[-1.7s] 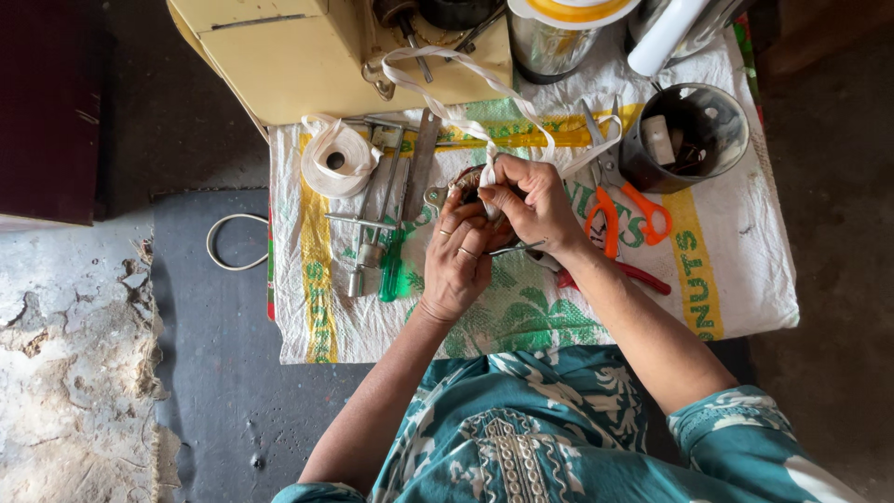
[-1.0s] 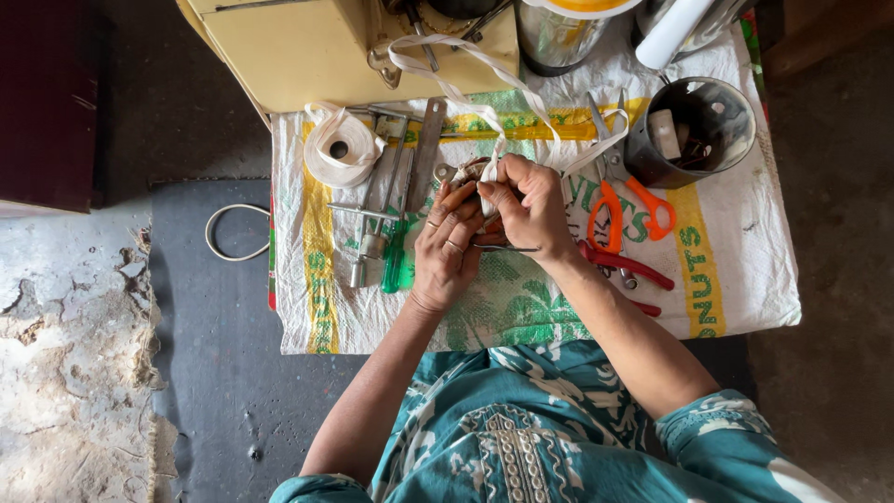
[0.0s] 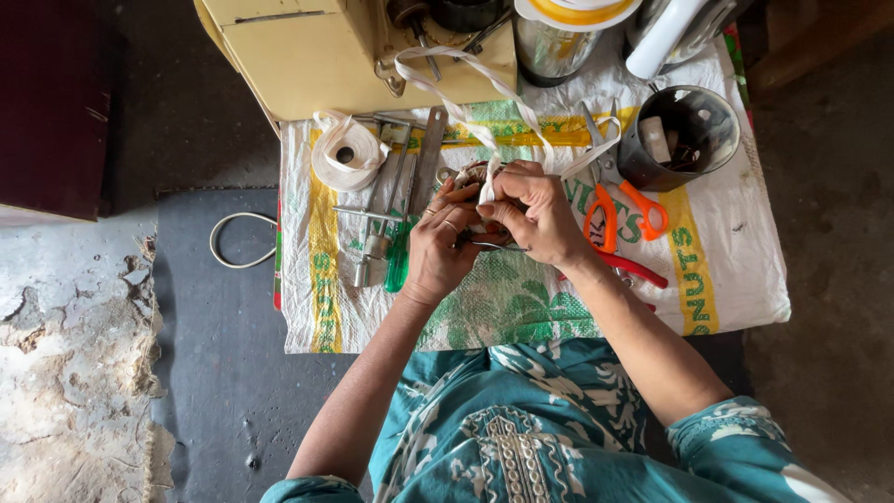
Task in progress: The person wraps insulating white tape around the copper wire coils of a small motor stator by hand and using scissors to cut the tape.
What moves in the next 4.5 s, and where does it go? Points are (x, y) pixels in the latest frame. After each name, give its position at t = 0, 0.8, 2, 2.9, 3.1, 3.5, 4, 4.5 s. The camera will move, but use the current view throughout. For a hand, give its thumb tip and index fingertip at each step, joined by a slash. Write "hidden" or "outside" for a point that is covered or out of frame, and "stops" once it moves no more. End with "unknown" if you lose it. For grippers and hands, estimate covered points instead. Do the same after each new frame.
right hand: (479, 211)/(494, 212) (502, 237)/(504, 236) (502, 255)/(516, 241) (501, 231)/(498, 219) (506, 235)/(501, 224) (491, 244)/(490, 224) (498, 228)/(500, 228) (495, 234)/(502, 228)

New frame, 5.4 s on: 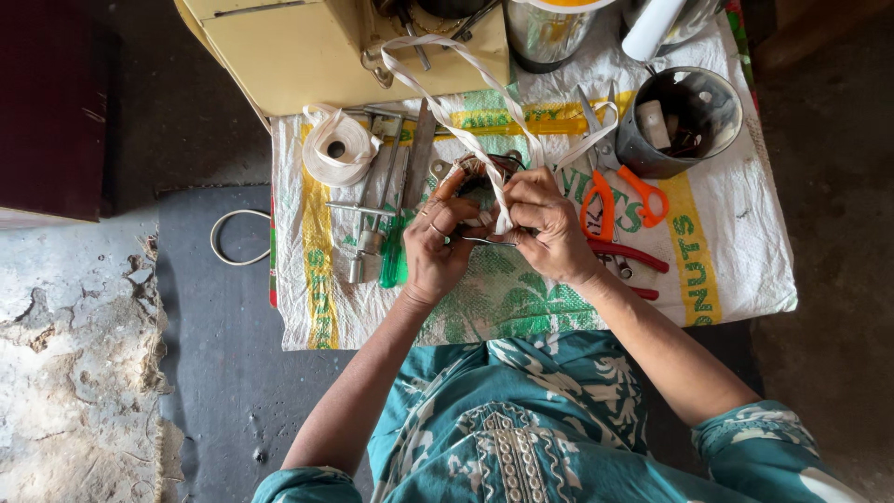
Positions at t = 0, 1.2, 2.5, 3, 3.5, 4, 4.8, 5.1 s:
long strip of white tape: (471, 142) (480, 124) (481, 127) (480, 124) (478, 124) (470, 124) (463, 136) (442, 88)
left hand: (480, 226)/(473, 211) (479, 221)/(470, 209) (489, 221)/(482, 205) (490, 217)/(482, 209) (483, 207)/(478, 203) (484, 201)/(477, 200) (452, 123)/(444, 111) outside
right hand: (494, 235)/(501, 228) (488, 207)/(498, 204) (489, 210)/(497, 206) (483, 201)/(500, 194) (485, 222)/(490, 197) (492, 216)/(485, 201) (477, 204)/(495, 202) (483, 203)/(496, 199)

